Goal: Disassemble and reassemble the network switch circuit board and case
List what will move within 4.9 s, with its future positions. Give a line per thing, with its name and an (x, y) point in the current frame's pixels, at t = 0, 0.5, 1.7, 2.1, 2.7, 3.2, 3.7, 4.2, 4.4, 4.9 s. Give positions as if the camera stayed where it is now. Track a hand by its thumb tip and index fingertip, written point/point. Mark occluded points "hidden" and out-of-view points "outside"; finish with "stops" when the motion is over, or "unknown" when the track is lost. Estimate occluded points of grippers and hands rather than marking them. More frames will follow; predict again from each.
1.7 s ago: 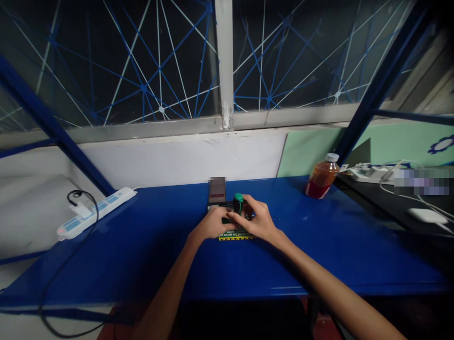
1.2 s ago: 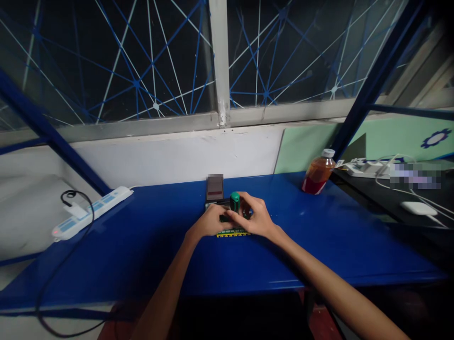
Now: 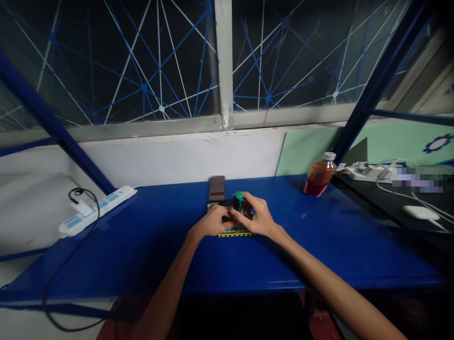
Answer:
green and black screwdriver: (238, 203) (239, 203) (269, 181) (280, 178) (272, 185) (273, 182) (265, 185) stops
left hand: (239, 224)/(240, 223) (238, 223)/(236, 227) (249, 238)/(246, 218) (248, 237)/(246, 217) (249, 238)/(245, 217) (252, 228)/(250, 216) (253, 223)/(250, 222) (251, 220)/(249, 221) stops
right hand: (235, 212)/(233, 198) (235, 213)/(239, 209) (263, 184)/(268, 187) (275, 182)/(280, 184) (269, 189)/(276, 191) (268, 186)/(272, 188) (259, 188)/(264, 191) stops

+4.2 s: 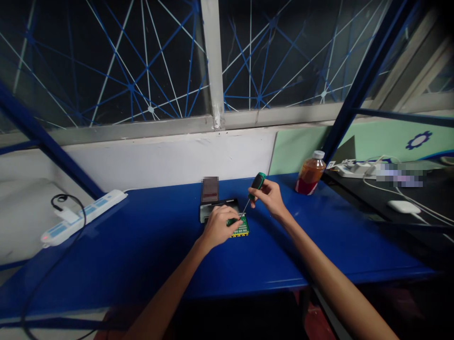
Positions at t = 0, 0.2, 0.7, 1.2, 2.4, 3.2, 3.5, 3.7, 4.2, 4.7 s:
green and black screwdriver: (256, 186) (256, 186) (257, 186) (258, 186) (249, 189) (247, 191) (245, 192) (244, 193) (242, 193) (238, 193)
left hand: (243, 221)/(242, 222) (243, 221)/(241, 222) (241, 221)/(240, 222) (241, 220)/(241, 222) (239, 215)/(239, 219) (244, 239)/(241, 217) (243, 240)/(242, 217) (243, 239)/(242, 217) (242, 214)/(244, 212) (240, 213)/(245, 213)
right hand: (249, 189)/(254, 192) (248, 191)/(253, 193) (249, 190)/(255, 192) (249, 190)/(255, 192) (243, 193)/(247, 195) (240, 195)/(248, 200) (239, 196)/(248, 201) (238, 197)/(248, 203) (236, 200)/(249, 204) (235, 202)/(237, 196)

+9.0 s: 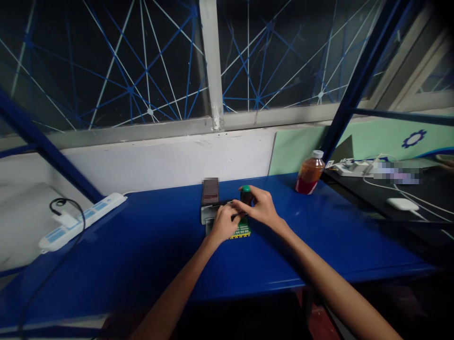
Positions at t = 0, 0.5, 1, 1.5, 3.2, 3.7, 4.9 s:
green and black screwdriver: (245, 196) (247, 197) (243, 194) (242, 194) (274, 182) (271, 184) (257, 186)
left hand: (242, 214)/(247, 214) (242, 214)/(246, 214) (243, 212)/(244, 213) (242, 212)/(247, 214) (252, 242)/(251, 221) (252, 240)/(252, 220) (245, 222)/(246, 222)
right hand: (237, 200)/(241, 196) (237, 200)/(238, 192) (237, 201)/(237, 192) (237, 202)/(237, 192) (269, 178)/(272, 184) (267, 182)/(271, 187) (253, 181)/(254, 188)

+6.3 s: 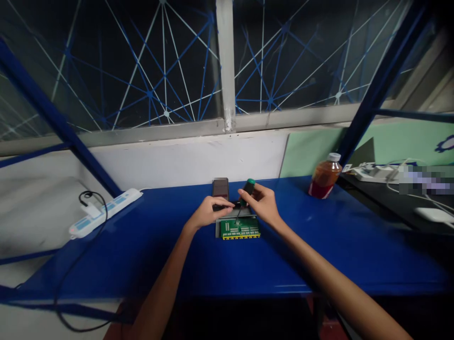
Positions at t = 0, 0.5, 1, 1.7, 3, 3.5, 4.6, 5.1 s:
green and black screwdriver: (247, 192) (228, 195) (226, 197) stops
left hand: (233, 210)/(238, 209) (229, 216)/(231, 215) (227, 215)/(231, 212) (227, 214)/(230, 213) stops
right hand: (241, 191)/(244, 196) (221, 196)/(233, 203) (221, 198)/(231, 204) (223, 201)/(222, 193) (224, 206)/(224, 198) stops

